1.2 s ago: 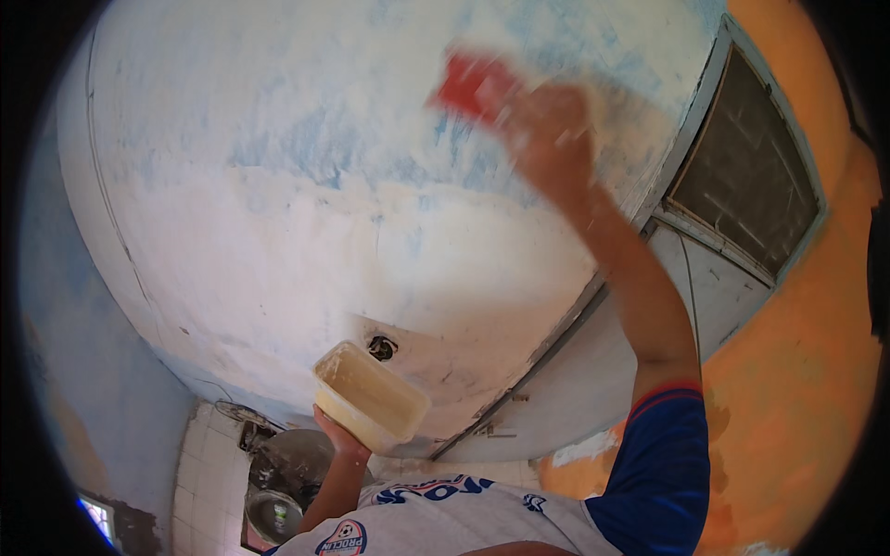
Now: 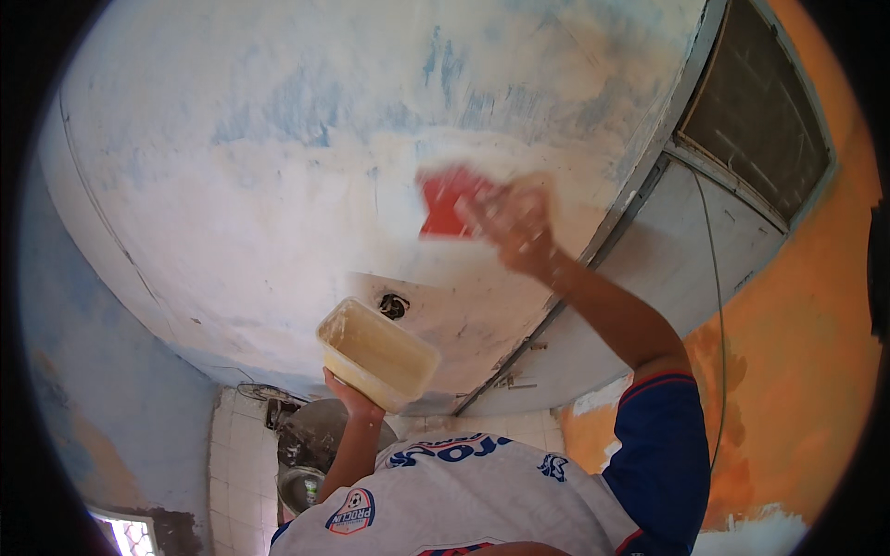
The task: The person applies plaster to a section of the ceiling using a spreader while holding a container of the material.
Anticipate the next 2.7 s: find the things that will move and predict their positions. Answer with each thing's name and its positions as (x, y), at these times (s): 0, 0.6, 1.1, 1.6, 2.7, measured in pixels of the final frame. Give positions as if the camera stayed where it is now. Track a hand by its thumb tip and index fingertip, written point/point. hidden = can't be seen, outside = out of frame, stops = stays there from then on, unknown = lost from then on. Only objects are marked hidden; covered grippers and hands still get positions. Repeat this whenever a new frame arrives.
red plastic plaster spreader: (456, 203) (426, 247) (468, 122) (522, 122) (448, 307)
left hand: (325, 368)/(349, 342) (326, 369)/(349, 345) (326, 369)/(349, 344) (330, 368)/(351, 341) (313, 373)/(333, 328)
right hand: (494, 210)/(471, 196) (472, 243)/(447, 228) (500, 150)/(483, 120) (543, 160)/(532, 129) (478, 326)/(471, 301)

